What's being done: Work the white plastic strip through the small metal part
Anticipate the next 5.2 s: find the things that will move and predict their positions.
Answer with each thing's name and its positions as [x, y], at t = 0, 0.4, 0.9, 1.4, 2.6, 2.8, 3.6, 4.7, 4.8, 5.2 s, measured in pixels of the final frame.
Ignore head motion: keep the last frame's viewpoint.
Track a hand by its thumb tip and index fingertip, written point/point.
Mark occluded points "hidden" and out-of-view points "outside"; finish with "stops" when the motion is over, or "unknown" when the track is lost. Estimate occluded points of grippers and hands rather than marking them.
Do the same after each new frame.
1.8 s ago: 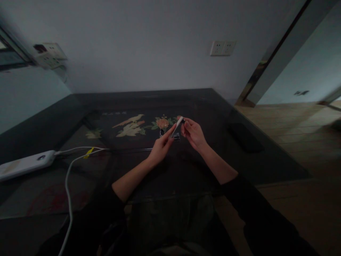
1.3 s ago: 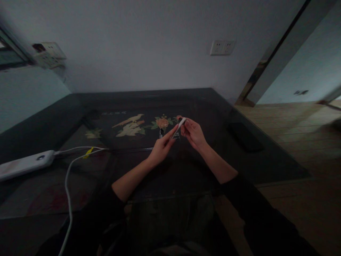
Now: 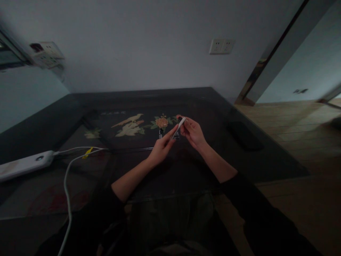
right hand: [184, 120]/[176, 118] [184, 120]/[176, 118] [183, 120]/[176, 118] [184, 120]/[176, 117] [183, 120]/[176, 119] [183, 120]/[176, 118] [184, 120]/[177, 120] [186, 119]/[180, 124] [186, 119]/[180, 123] [185, 119]/[177, 120]

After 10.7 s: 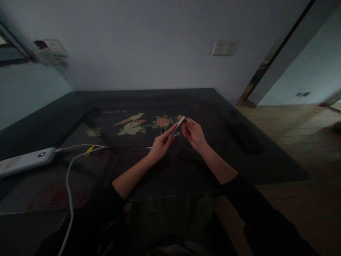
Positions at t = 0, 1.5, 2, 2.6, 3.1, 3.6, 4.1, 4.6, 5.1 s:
white plastic strip: [177, 125] [175, 125] [180, 128] [175, 125] [179, 127] [175, 125] [177, 126] [172, 124] [155, 120]
left hand: [174, 138]/[175, 124] [174, 137]/[174, 123] [178, 141]/[179, 126] [172, 137]/[173, 123] [177, 140]/[178, 126] [175, 137]/[176, 125] [176, 139]/[176, 125] [174, 134]/[170, 123] [157, 125]/[159, 129]

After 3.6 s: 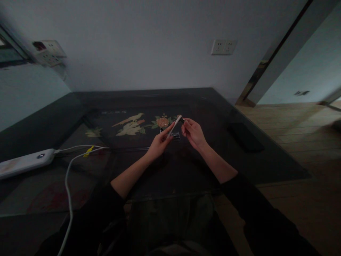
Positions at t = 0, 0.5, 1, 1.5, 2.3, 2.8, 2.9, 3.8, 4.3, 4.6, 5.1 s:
white plastic strip: [174, 125] [177, 126] [171, 124] [155, 120] [151, 138] [149, 141] stops
small flat metal part: [182, 120] [182, 121] [183, 119] [181, 121] [178, 122] [178, 123] [178, 123] [170, 133] [172, 132] [173, 131] [178, 128]
left hand: [174, 137]/[175, 124] [175, 139]/[176, 125] [173, 134]/[170, 123] [157, 125]/[158, 129] [151, 136]/[151, 132] [151, 136]/[150, 133] [151, 135]/[149, 133] [169, 136]/[170, 135] [170, 135]/[170, 132] [170, 136]/[170, 129] [169, 141]/[171, 138]
right hand: [184, 121]/[179, 121] [183, 121]/[179, 121] [185, 119]/[180, 120] [182, 120]/[179, 122] [180, 122]/[177, 125] [179, 123]/[176, 125] [179, 123]/[176, 126] [168, 134]/[169, 135] [172, 131]/[174, 134] [174, 130]/[176, 132] [180, 128]/[181, 129]

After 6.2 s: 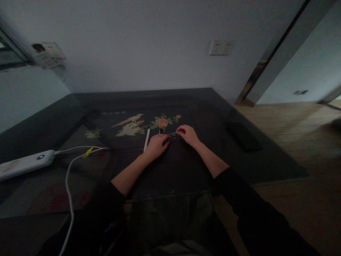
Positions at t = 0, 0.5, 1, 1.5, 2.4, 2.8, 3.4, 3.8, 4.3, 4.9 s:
left hand: [169, 142]/[172, 139] [168, 142]/[170, 140] [168, 137]/[171, 136] [171, 135]/[172, 135] [172, 137]/[172, 136] [172, 137]/[171, 136] [172, 137]/[171, 136] [172, 133]/[171, 132] [171, 136]/[169, 137] [170, 131]/[169, 132]
right hand: [176, 132]/[176, 133] [177, 134]/[176, 134] [175, 136]/[175, 133] [173, 141]/[172, 133] [172, 141]/[172, 134] [173, 141]/[172, 134] [172, 141]/[173, 134] [172, 140]/[172, 131] [170, 137]/[170, 136] [170, 135]/[170, 133]

